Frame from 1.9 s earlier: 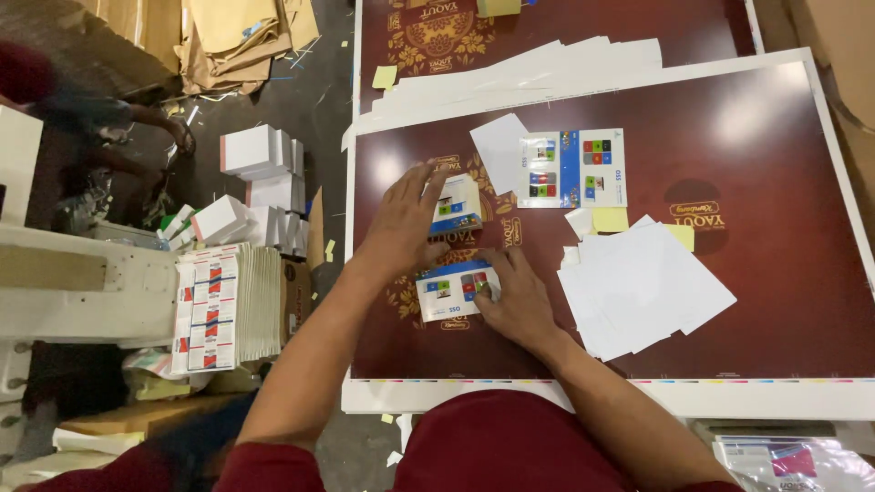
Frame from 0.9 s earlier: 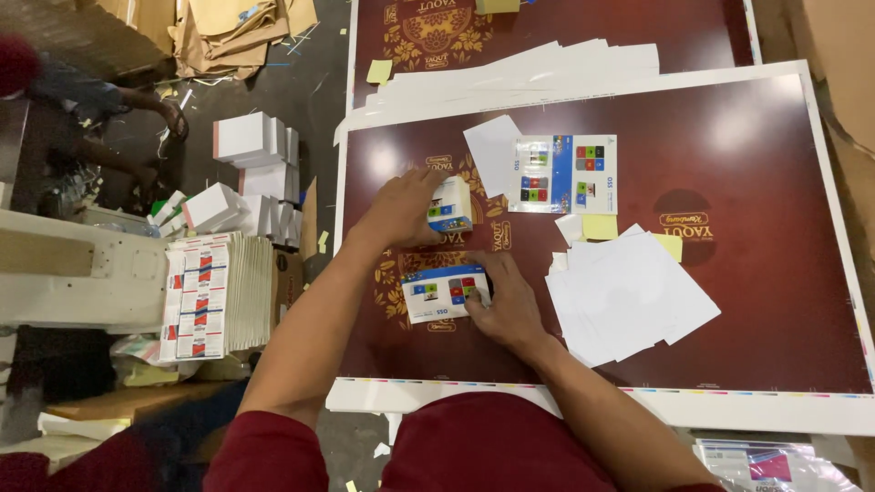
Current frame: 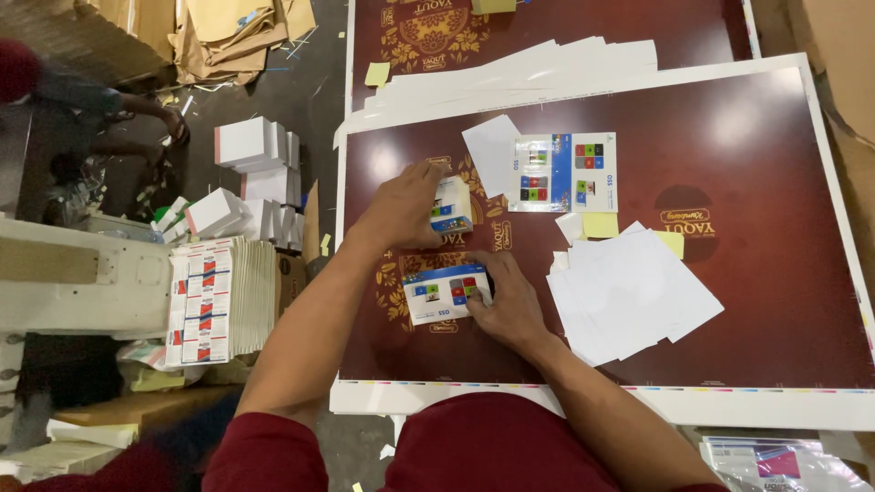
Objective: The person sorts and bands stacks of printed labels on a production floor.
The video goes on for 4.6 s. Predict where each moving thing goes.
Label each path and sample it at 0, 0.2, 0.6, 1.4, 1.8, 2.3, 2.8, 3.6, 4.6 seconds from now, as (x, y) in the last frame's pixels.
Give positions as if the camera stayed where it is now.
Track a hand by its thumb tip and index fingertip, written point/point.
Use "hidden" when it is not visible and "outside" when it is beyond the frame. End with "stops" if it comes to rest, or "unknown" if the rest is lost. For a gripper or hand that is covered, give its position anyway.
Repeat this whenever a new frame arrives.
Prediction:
right hand: (475, 296)/(472, 255) (475, 294)/(472, 254) (469, 296)/(477, 235) (472, 295)/(469, 237) (473, 296)/(471, 238) (474, 298)/(471, 241) (475, 297)/(472, 241) (475, 299)/(473, 241) (480, 299)/(474, 255)

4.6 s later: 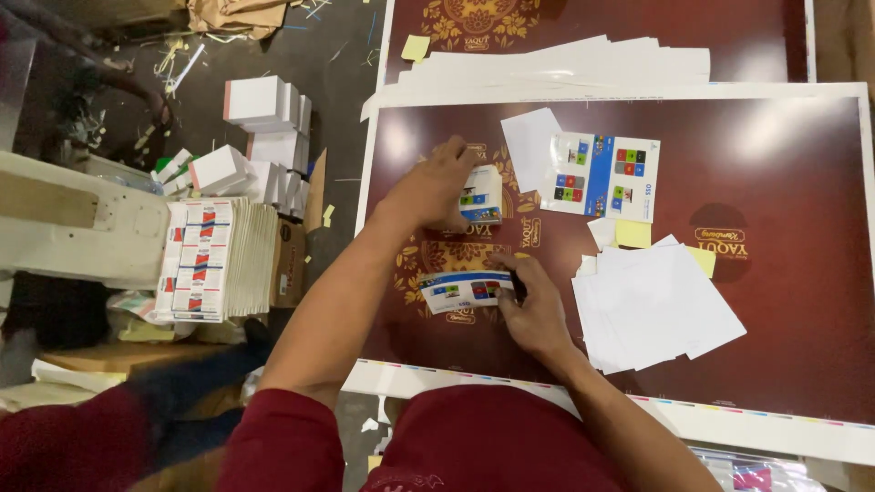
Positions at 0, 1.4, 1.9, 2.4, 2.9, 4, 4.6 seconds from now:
stack of printed SSD labels: (466, 290) (466, 274) (470, 267) (470, 267) (470, 268) (462, 264) (449, 185)
left hand: (461, 227)/(470, 163) (439, 297)/(411, 250) (438, 274)/(436, 263) (440, 274)/(439, 263) (439, 274)/(438, 262) (428, 265)/(423, 256) (400, 179)/(400, 167)
right hand: (500, 293)/(500, 248) (503, 282)/(501, 265) (503, 275)/(503, 255) (502, 273)/(502, 254) (500, 273)/(500, 257) (495, 267)/(505, 241) (480, 182)/(496, 142)

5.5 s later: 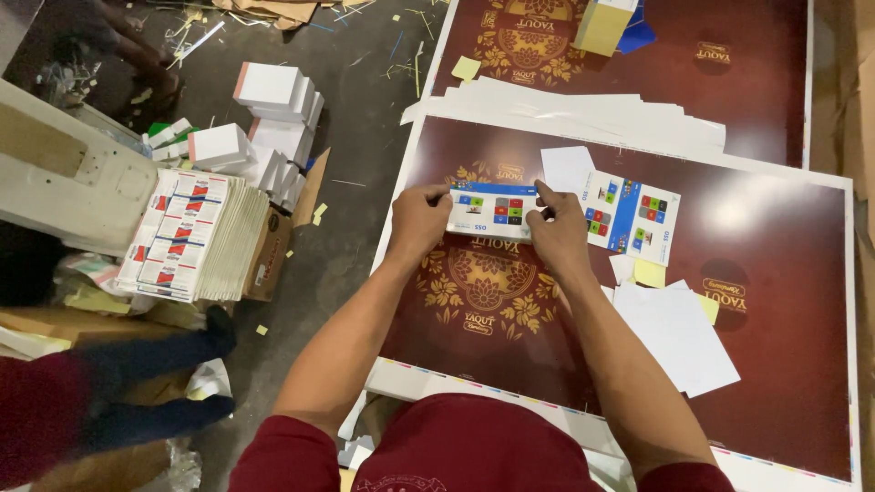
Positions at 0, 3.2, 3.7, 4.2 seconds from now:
stack of printed SSD labels: (491, 210) (514, 237) stops
long yellow and white paper strip: hidden (704, 128) (672, 10) (497, 228)
right hand: (532, 215)/(538, 183) (636, 102)/(630, 97) (723, 87)/(717, 76) (558, 234)/(556, 222)

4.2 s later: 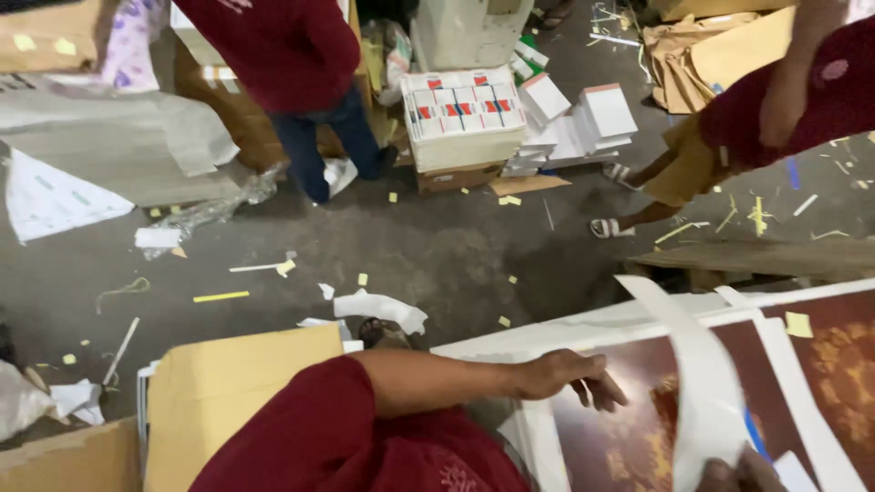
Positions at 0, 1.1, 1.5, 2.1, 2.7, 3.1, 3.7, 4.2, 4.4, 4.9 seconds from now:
stack of printed SSD labels: (724, 417) (724, 417) (724, 417) (760, 419) (771, 443) (767, 441) (775, 440) (772, 440) (775, 441) (768, 442)
long yellow and white paper strip: (704, 390) outside outside stops
left hand: (602, 364)/(615, 397) outside (730, 351)/(711, 340) (731, 389)/(717, 365) (693, 424)/(756, 391) (685, 408)/(760, 394) (717, 385)/(768, 380) (748, 395)/(764, 395) (770, 396)/(756, 400) (705, 428)/(768, 376)
right hand: (749, 458)/(758, 448) outside (810, 475)/(780, 460) (760, 447)/(760, 440) (736, 486)/(823, 461) (726, 484)/(798, 456) (732, 478)/(790, 446) (737, 482)/(818, 458) (724, 477)/(793, 448) (706, 458)/(781, 454)

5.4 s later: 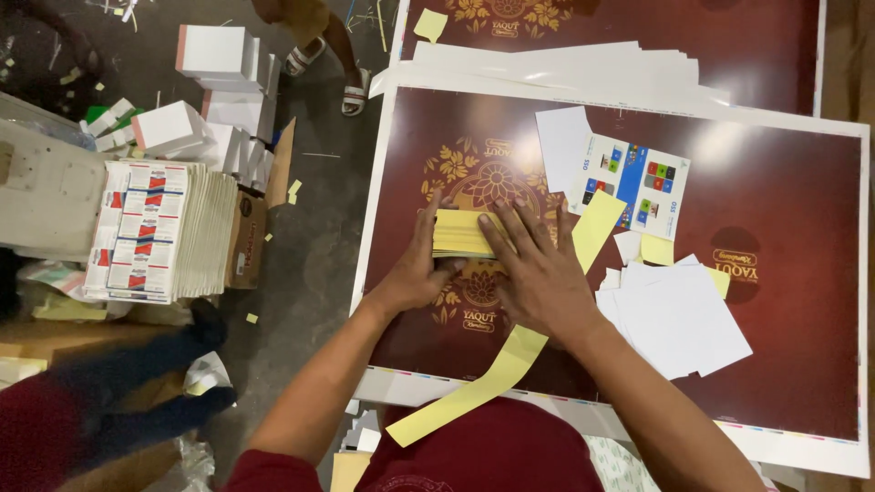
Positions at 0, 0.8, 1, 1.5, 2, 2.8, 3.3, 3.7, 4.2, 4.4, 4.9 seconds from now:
stack of printed SSD labels: (479, 234) (501, 246) (495, 241) (638, 271) (513, 248) (476, 247) stops
long yellow and white paper strip: (524, 344) (524, 344) (524, 344) (526, 343) (472, 316) (464, 319) (469, 321) (484, 309) (489, 202) stops
left hand: (461, 263)/(437, 190) (448, 272)/(444, 203) (464, 263)/(443, 201) (521, 369)/(553, 333) (487, 339)/(488, 294) (478, 340)/(486, 304) (435, 296)/(441, 283) (474, 165)/(478, 141) (468, 184)/(465, 149) (467, 183)/(469, 148) (470, 186)/(470, 169)
right hand: (498, 284)/(486, 217) (523, 275)/(543, 221) (518, 272)/(541, 218) (668, 291)/(659, 278) (550, 250)/(540, 241) (504, 238)/(510, 231) (512, 368)/(494, 338) (502, 328)/(490, 314) (493, 196)/(499, 190) stops

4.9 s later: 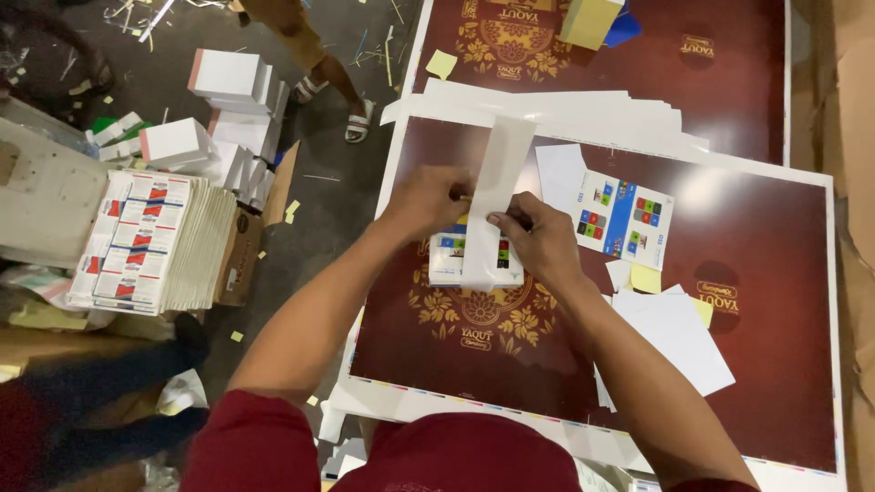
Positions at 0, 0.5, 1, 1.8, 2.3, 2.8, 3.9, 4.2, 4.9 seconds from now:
long yellow and white paper strip: (488, 219) (486, 233) (479, 256) (479, 261) (476, 262) (477, 259) (480, 274) (479, 281) (475, 292)
short torn piece of white paper strip: hidden hidden hidden (517, 249) (602, 277) (594, 300) stops
left hand: (472, 207)/(472, 192) (470, 237)/(470, 211) (466, 242)/(463, 235) (473, 248)/(469, 243) (469, 246)/(465, 240) (464, 254)/(474, 236) (468, 268)/(465, 266) (459, 277)/(464, 279) (477, 293)/(476, 280)
right hand: (492, 219)/(501, 212) (492, 222)/(501, 217) (494, 243)/(473, 221) (512, 227)/(517, 221) (517, 266)/(528, 232) (492, 263)/(494, 251) (482, 274)/(486, 261) (479, 276)/(484, 266) (486, 293)/(487, 279)

